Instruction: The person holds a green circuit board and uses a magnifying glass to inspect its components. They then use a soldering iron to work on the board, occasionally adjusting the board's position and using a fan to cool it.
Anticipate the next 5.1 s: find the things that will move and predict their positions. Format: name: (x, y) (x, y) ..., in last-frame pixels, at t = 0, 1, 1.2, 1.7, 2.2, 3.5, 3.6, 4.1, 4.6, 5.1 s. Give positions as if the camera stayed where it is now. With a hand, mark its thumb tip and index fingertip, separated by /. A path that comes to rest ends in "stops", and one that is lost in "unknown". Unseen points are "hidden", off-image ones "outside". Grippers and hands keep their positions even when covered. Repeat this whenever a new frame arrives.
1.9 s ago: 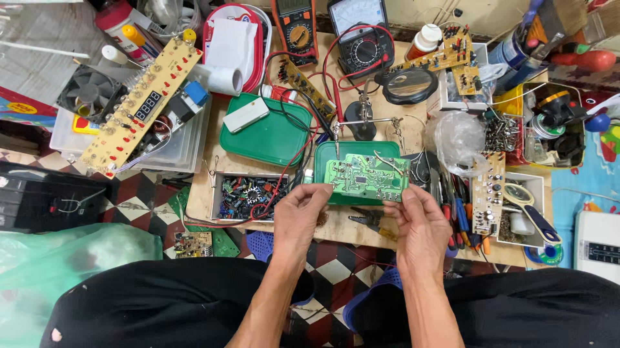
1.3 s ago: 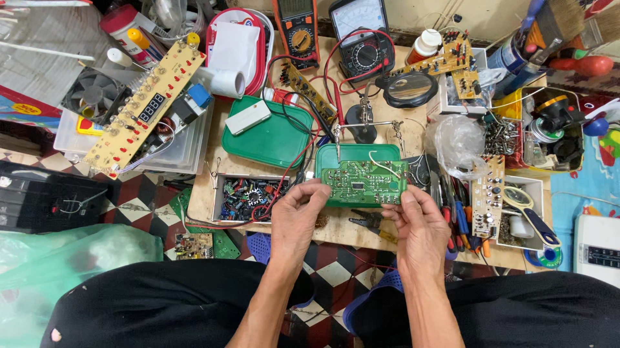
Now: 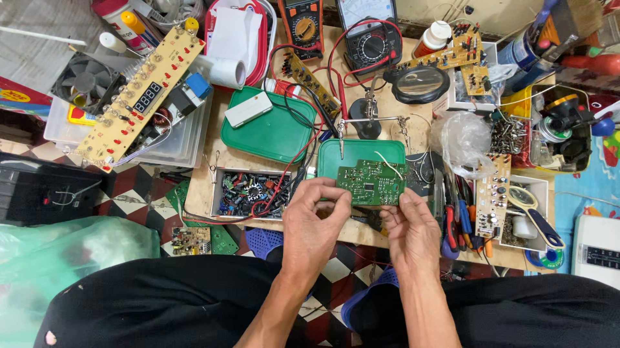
green circuit board: (372, 184) (365, 180) (367, 180) (384, 179) (361, 177) (412, 188) (409, 187) (394, 188) (390, 191) (396, 196)
cream and blue handheld magnifying glass: (532, 212) (532, 212) (532, 212) (532, 212) (521, 199) (400, 232) (400, 232) (392, 232) stops
left hand: (347, 197)/(346, 192) (331, 190)/(330, 188) (332, 178)/(331, 182) (350, 177)/(347, 173) (329, 172)/(324, 171) (356, 191)/(360, 193) stops
right hand: (403, 198)/(402, 190) (400, 196)/(397, 192) (406, 191)/(402, 184) (488, 184)/(473, 186) (541, 215)/(533, 209) (401, 244)/(394, 233) (401, 244)/(395, 233) (394, 241)/(388, 231) (391, 245)/(387, 229) (394, 246)/(390, 229)

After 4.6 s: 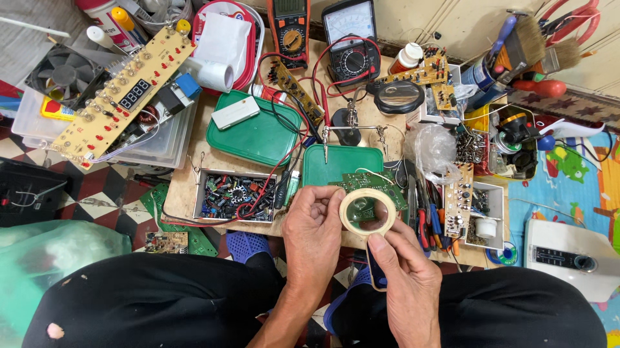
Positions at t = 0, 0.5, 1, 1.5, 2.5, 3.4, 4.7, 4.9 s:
green circuit board: (373, 191) (378, 196) (380, 195) (386, 193) (400, 199) (397, 200) (342, 182) (344, 178)
cream and blue handheld magnifying glass: (371, 231) (375, 233) (375, 234) (385, 235) (390, 246) (387, 249) (375, 213) (352, 223)
left hand: (340, 192)/(343, 195) (339, 191)/(341, 194) (337, 191)/(339, 195) (339, 191)/(340, 194) (347, 195)/(349, 194) (346, 196)/(347, 194) (323, 191)/(325, 194) (329, 194)/(327, 192)
right hand: (374, 242)/(369, 227) (376, 242)/(372, 227) (377, 243)/(376, 228) (386, 242)/(386, 227) (391, 253)/(392, 236) (386, 257)/(384, 245) (380, 219)/(366, 215) (359, 229)/(346, 221)

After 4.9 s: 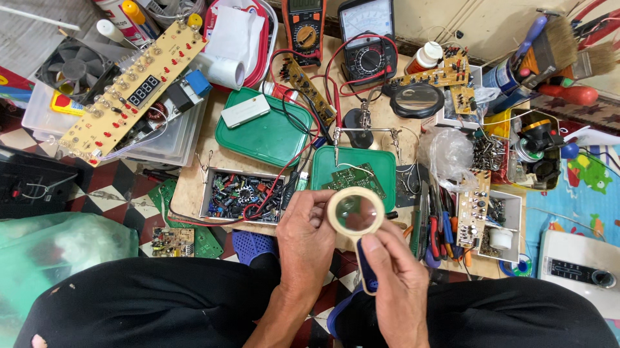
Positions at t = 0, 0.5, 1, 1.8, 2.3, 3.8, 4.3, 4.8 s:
green circuit board: (355, 186) (354, 185) (349, 187) (350, 186) (376, 188) (393, 193) (402, 201) (402, 199)
cream and blue handheld magnifying glass: (360, 233) (362, 234) (358, 235) (359, 234) outside (547, 252) stops
left hand: (338, 201)/(335, 199) (335, 209)/(338, 201) (338, 208)/(338, 202) (338, 202)/(336, 199) (332, 195)/(332, 196) (343, 204)/(344, 201) (357, 215)/(359, 211) (361, 216)/(360, 213)
right hand: (368, 240)/(354, 230) (369, 242)/(357, 230) (367, 242)/(355, 230) (368, 241)/(357, 228) (602, 225)/(592, 227) (544, 323)/(515, 278) (432, 205)/(420, 196) (432, 209)/(419, 199)

